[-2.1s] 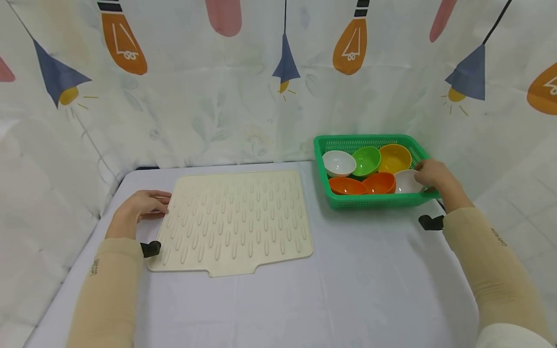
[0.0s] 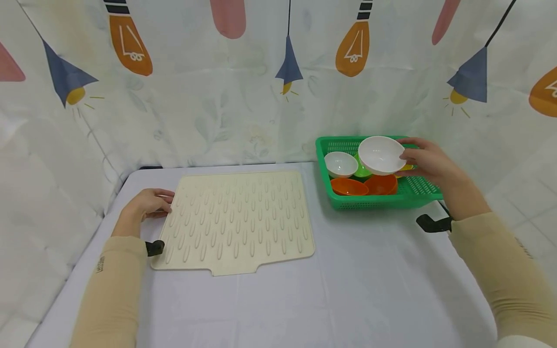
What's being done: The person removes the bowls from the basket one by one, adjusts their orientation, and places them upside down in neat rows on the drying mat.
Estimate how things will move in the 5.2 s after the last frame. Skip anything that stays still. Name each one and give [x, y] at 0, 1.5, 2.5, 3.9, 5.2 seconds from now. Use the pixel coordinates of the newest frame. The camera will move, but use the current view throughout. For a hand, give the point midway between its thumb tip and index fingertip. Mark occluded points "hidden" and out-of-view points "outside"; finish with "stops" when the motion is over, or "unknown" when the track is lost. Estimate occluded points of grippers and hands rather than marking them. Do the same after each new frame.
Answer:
white bowl: [382, 156] [280, 193] [274, 197] [269, 201] [268, 201]
left hand: [160, 204] [160, 204] [200, 181] [240, 196] [242, 198]
right hand: [391, 148] [289, 185] [281, 190] [276, 194] [277, 189]

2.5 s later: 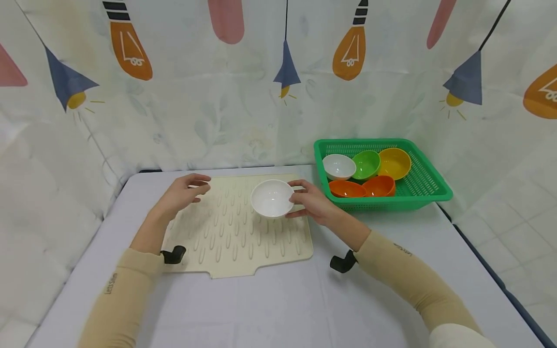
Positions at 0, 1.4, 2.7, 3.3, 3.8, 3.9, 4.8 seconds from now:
white bowl: [272, 199] [267, 203] [266, 203] [269, 200] [272, 210] [273, 210] [267, 210]
left hand: [199, 183] [239, 198] [240, 200] [248, 211] [252, 218] [252, 218] [258, 215]
right hand: [279, 192] [275, 196] [275, 191] [272, 190] [268, 194] stops

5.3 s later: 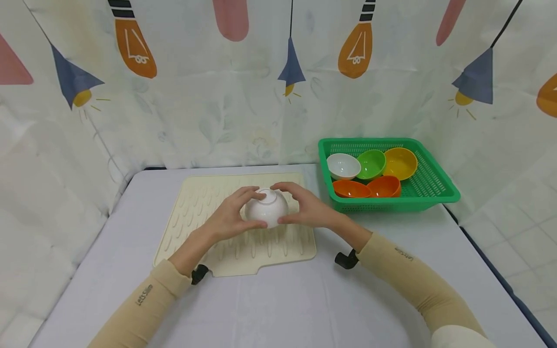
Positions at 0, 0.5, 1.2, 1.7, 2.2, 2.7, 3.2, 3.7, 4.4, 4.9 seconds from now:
white bowl: [267, 208] [256, 207] [231, 201] [212, 195] [203, 195] stops
left hand: [256, 214] [244, 212] [218, 205] [199, 198] [191, 195] [191, 194] [179, 189] [165, 196] [161, 212] [161, 214]
right hand: [265, 205] [252, 208] [225, 202] [206, 196] [201, 194] [213, 198] [234, 197] [262, 200] [326, 168] [372, 157]

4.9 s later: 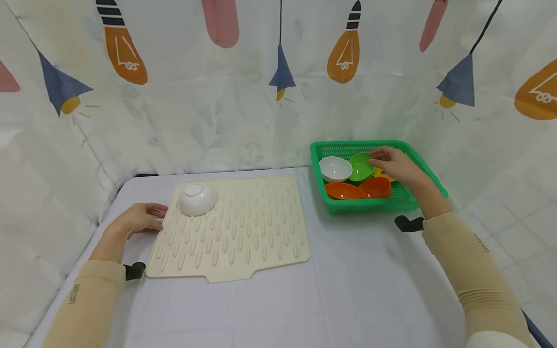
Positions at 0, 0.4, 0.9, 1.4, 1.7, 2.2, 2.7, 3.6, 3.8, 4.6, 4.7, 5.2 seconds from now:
orange bowl: [375, 189] [375, 189] [375, 189] [376, 188] [379, 187] [382, 184] [370, 169] [320, 172] [309, 175] [274, 191] [272, 192] [263, 202]
right hand: [362, 158] [375, 168] [376, 180] [380, 180] [384, 178] [389, 173] [377, 161] [328, 163] [317, 166] [283, 182] [279, 184] [270, 193]

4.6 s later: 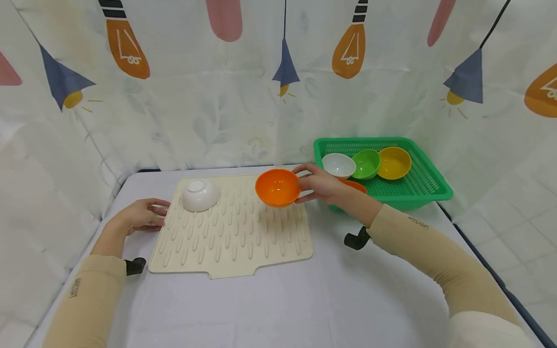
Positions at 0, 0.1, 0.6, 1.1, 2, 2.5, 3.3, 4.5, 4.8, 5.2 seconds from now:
orange bowl: [278, 189] [274, 190] [266, 199] [263, 199] [261, 203] [262, 206] [262, 204] [258, 200] [264, 207] [267, 210]
left hand: [155, 216] [155, 216] [154, 214] [186, 200] [230, 203] [234, 207] [235, 205] [238, 212] [243, 219] [248, 220]
right hand: [286, 179] [282, 181] [272, 190] [270, 190] [267, 193] [268, 195] [269, 194] [268, 189] [266, 190] [264, 198]

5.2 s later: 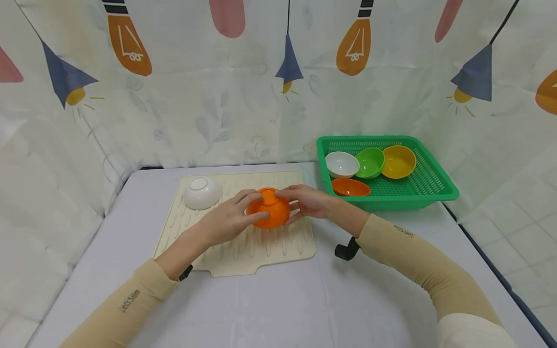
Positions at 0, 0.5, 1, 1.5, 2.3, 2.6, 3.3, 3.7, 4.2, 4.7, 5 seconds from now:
orange bowl: [269, 209] [271, 208] [271, 206] [268, 204] [255, 196] [249, 193] [240, 190] stops
left hand: [250, 219] [257, 216] [260, 212] [256, 210] [242, 200] [237, 196] [228, 192] [226, 192] [218, 184] [177, 181] [166, 190]
right hand: [266, 196] [268, 196] [269, 194] [268, 189] [250, 196] [244, 192] [234, 188] [235, 188] [243, 197] [271, 195] [300, 177]

